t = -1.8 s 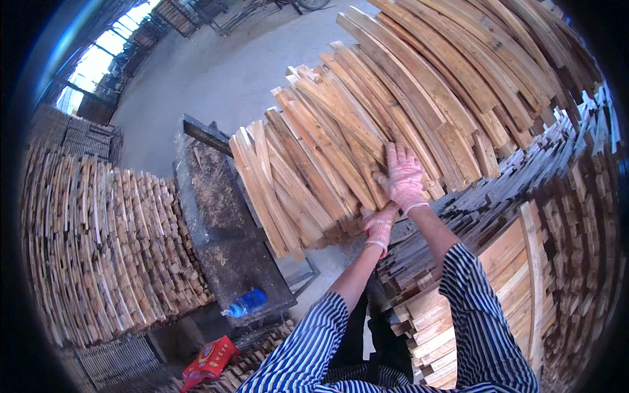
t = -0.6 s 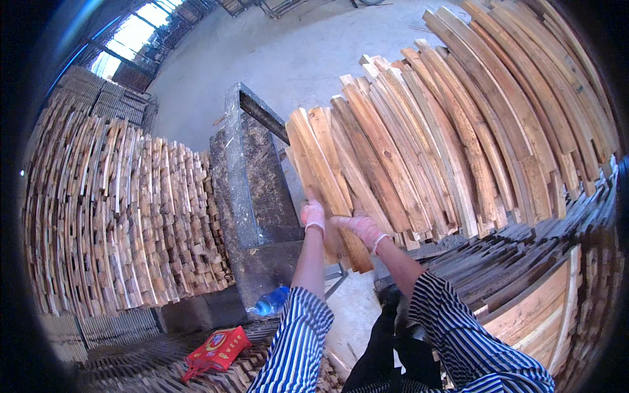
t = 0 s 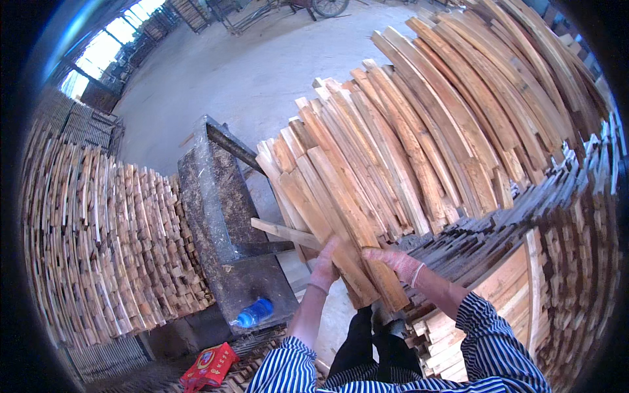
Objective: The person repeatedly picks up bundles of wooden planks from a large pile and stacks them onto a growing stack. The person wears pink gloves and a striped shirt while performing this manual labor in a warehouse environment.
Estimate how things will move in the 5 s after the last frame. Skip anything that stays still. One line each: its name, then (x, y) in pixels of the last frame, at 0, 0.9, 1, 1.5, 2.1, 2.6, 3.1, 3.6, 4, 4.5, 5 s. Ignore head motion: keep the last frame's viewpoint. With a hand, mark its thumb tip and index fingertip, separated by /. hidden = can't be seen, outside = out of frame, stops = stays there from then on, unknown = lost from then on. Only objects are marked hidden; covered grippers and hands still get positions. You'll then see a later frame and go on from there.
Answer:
bundle of wooden planks: (339, 226) (607, 206) hidden (580, 330) (504, 371) (497, 363) (506, 371) (503, 378) (509, 385) (506, 374) (513, 392)
left hand: (335, 237)/(342, 232) (524, 298)/(523, 233) (529, 304)/(549, 244) (543, 344)/(557, 314) (503, 342)/(499, 338) (499, 328)/(497, 326) (510, 346)/(506, 336) (510, 357)/(501, 356) (513, 368)/(505, 361) (513, 358)/(506, 354) (519, 371)/(505, 367)
right hand: (367, 253)/(357, 250) (550, 337)/(576, 267) (558, 355)/(589, 290) (538, 367)/(554, 337) (494, 382)/(503, 377) (503, 379)/(499, 376) (513, 372)/(515, 370) (504, 377)/(508, 372) (504, 387)/(505, 377) (502, 374)/(502, 372) (495, 392)/(509, 385)

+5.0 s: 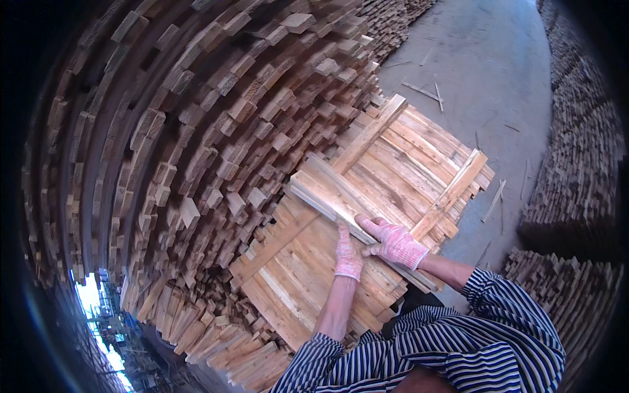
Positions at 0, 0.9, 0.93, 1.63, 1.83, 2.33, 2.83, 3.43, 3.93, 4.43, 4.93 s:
bundle of wooden planks: (359, 218) (383, 196) (384, 193) (384, 200) stops
single pale wooden plank: hidden hidden hidden (311, 388) (311, 388) outside (273, 386) hidden hidden hidden hidden
left hand: (335, 221)/(355, 214) (392, 233)/(368, 209) (405, 238)/(369, 208) (303, 311)/(281, 313) (304, 376)/(312, 375) (312, 389)/(315, 384) (324, 365)/(322, 368) (314, 370)/(318, 366) (315, 376)/(313, 365) (307, 391)/(308, 380) (304, 384)/(309, 375)
right hand: (366, 249)/(361, 216) (391, 188)/(384, 173) (402, 173)/(395, 160) (384, 177)/(385, 160) (317, 252)/(306, 236) (289, 368)/(278, 365) (290, 381)/(278, 374) (307, 384)/(294, 378) (308, 383)/(297, 372) outside/(289, 385) (305, 383)/(310, 369)

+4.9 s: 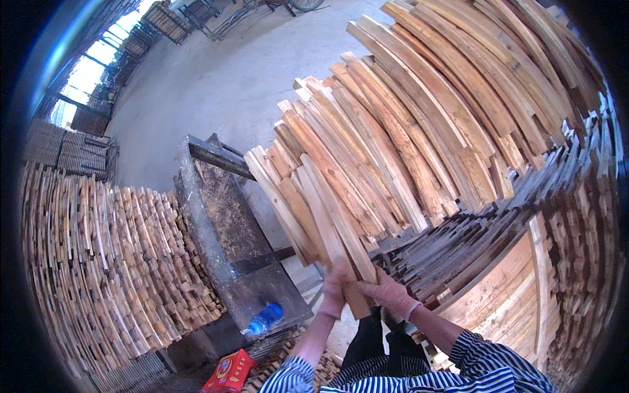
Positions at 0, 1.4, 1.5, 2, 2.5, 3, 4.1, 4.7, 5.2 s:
bundle of pale wooden planks: (329, 236) (584, 256) (589, 259) (520, 355) (508, 362) (510, 375) (512, 378) (523, 376) (514, 381)
left hand: (340, 262)/(344, 256) (557, 309)/(569, 277) (557, 304)/(567, 275) (528, 348)/(527, 336) (523, 355)/(515, 348) (523, 364)/(516, 359) (526, 366)/(514, 362) (531, 370)/(519, 376) (525, 302)/(541, 279)
right hand: (358, 285)/(367, 272) (554, 327)/(576, 289) (565, 336)/(579, 297) (517, 381)/(531, 369) (513, 376)/(525, 370) (522, 384)/(529, 374) (511, 390)/(522, 384) (517, 388)/(526, 379) (516, 386)/(520, 380)

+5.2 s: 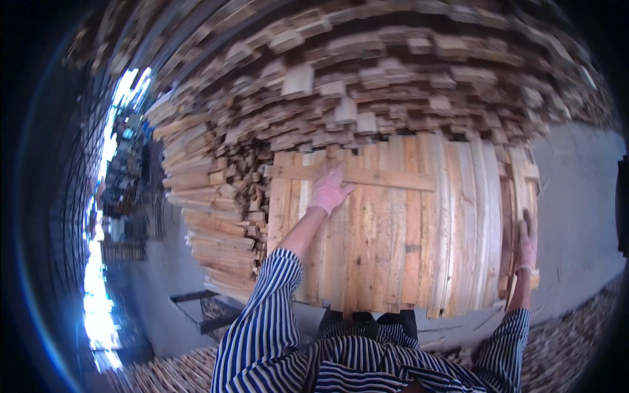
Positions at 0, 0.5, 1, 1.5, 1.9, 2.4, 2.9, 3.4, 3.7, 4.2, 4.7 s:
bundle of narrow wooden planks: hidden (189, 184) (189, 184) (179, 183) (162, 198) (201, 225) (169, 190) (233, 169) (402, 247) (471, 253) (526, 252)
left hand: (355, 188)/(343, 161) (366, 178)/(359, 154) (205, 171)/(212, 174) (202, 175)/(214, 170) (189, 191)/(200, 181) (244, 235)/(253, 229) (250, 211)/(249, 196) (295, 207)/(288, 171) (388, 211)/(404, 209) (447, 221)/(449, 224) (492, 214)/(487, 220)
right hand: (517, 222)/(518, 210) (513, 217)/(516, 203) (332, 223)/(329, 199) (218, 159)/(236, 151) (197, 203)/(209, 181) (244, 256)/(260, 242) (248, 231)/(258, 193) (313, 232)/(333, 193) (389, 256)/(421, 222) (506, 223)/(512, 209) (497, 245)/(514, 229)

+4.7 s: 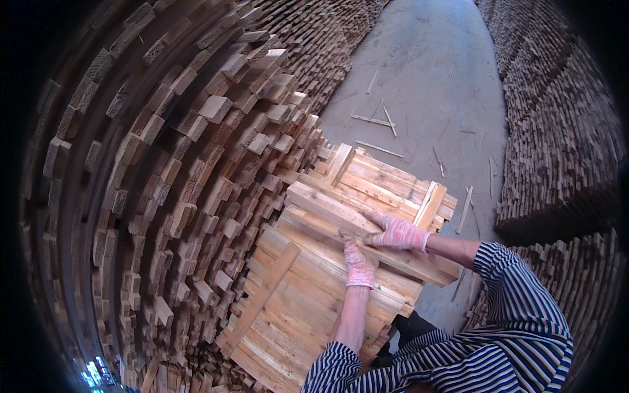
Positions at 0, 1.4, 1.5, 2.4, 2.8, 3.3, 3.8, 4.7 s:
bundle of narrow wooden planks: (369, 231) (372, 202) (373, 193) hidden hidden hidden hidden hidden
left hand: (339, 231)/(352, 227) (369, 263)/(331, 242) (314, 303)/(280, 298) outside outside outside outside outside
right hand: (366, 240)/(367, 209) (374, 174)/(367, 164) (373, 173)/(373, 159) outside outside outside/(236, 388) outside/(255, 392) outside

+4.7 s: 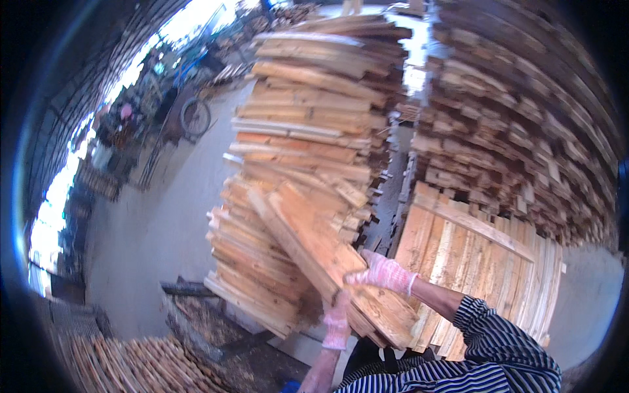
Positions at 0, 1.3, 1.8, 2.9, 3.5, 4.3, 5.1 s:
bundle of orange-toned wooden planks: (329, 265) (511, 298) (520, 306) (526, 311) (528, 308) (525, 305) (522, 300)
left hand: (343, 291)/(333, 286) (508, 282)/(503, 273) (520, 282)/(517, 285) (533, 285)/(527, 287) (542, 289)/(535, 295) (537, 289)/(531, 296) (535, 291)/(526, 295)
right hand: (345, 281)/(355, 257) (524, 313)/(530, 296) (534, 308)/(546, 298) (539, 316)/(543, 301) (555, 298)/(558, 291) (544, 319)/(545, 312) (558, 289)/(559, 286)

